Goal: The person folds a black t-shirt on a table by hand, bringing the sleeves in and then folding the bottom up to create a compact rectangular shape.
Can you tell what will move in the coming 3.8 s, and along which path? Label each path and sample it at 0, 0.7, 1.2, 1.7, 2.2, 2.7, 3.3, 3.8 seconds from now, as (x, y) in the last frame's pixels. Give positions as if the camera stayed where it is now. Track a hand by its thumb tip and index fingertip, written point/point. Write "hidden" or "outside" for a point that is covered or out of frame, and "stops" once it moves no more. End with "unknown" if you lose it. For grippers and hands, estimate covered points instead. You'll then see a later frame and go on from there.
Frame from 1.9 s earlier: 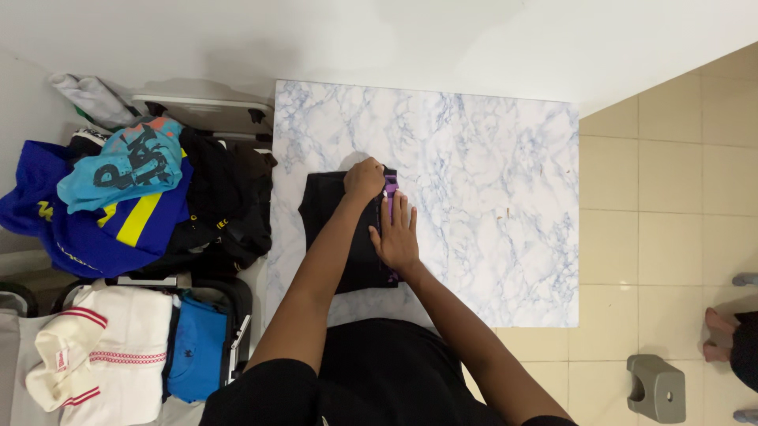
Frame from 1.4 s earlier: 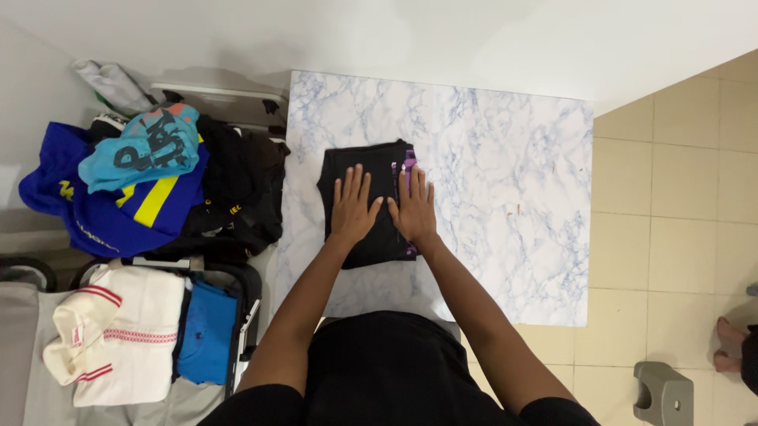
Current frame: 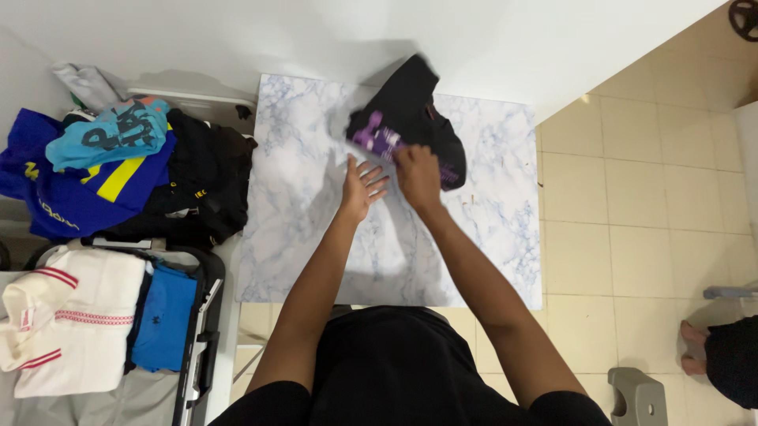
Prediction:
black t-shirt with purple print: (409, 121) (383, 185) (380, 187) (380, 191) (378, 201) stops
left hand: (351, 158)/(370, 162) (342, 198)/(329, 202) (332, 192)/(328, 197) (332, 198)/(327, 203) (323, 214)/(320, 219) (322, 218)/(318, 221) (363, 214)/(357, 190) (366, 219)/(347, 194)
right hand: (401, 169)/(397, 156) (401, 205)/(412, 194) (425, 199)/(435, 200) (427, 201)/(433, 210) (432, 208)/(437, 218) (431, 212)/(437, 220) (389, 216)/(400, 189) (390, 223)/(406, 193)

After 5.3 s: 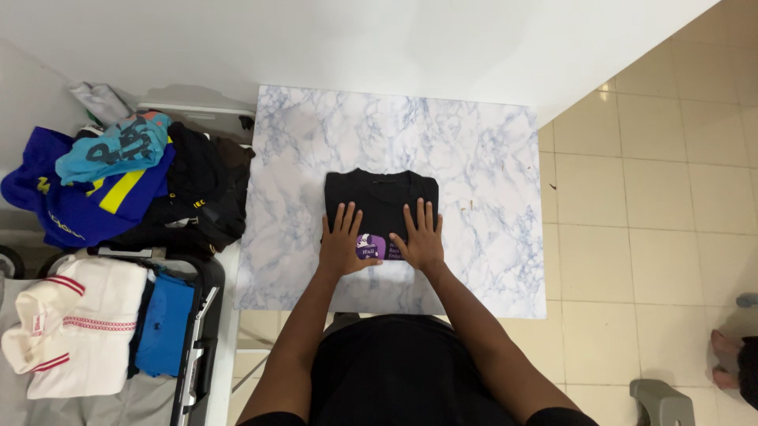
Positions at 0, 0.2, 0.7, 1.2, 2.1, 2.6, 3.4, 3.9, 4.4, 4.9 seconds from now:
black t-shirt with purple print: (381, 215) (381, 215) (381, 215) (381, 215) (381, 215) (381, 215) (381, 215) (381, 215) (359, 187) (313, 212)
left hand: (380, 268)/(357, 213) (380, 267)/(358, 213) (379, 266)/(356, 213) (381, 264)/(370, 214) (371, 260)/(364, 210) (371, 247)/(363, 208) (375, 238)/(359, 212) (370, 233)/(366, 206) (352, 221)/(348, 192) (295, 221)/(302, 201)
right hand: (392, 235)/(408, 206) (391, 236)/(408, 206) (390, 238)/(408, 207) (386, 235)/(404, 205) (384, 228)/(396, 198) (372, 229)/(397, 202) (391, 225)/(408, 197) (395, 239)/(390, 198) (386, 199)/(375, 186) (345, 186)/(337, 185)

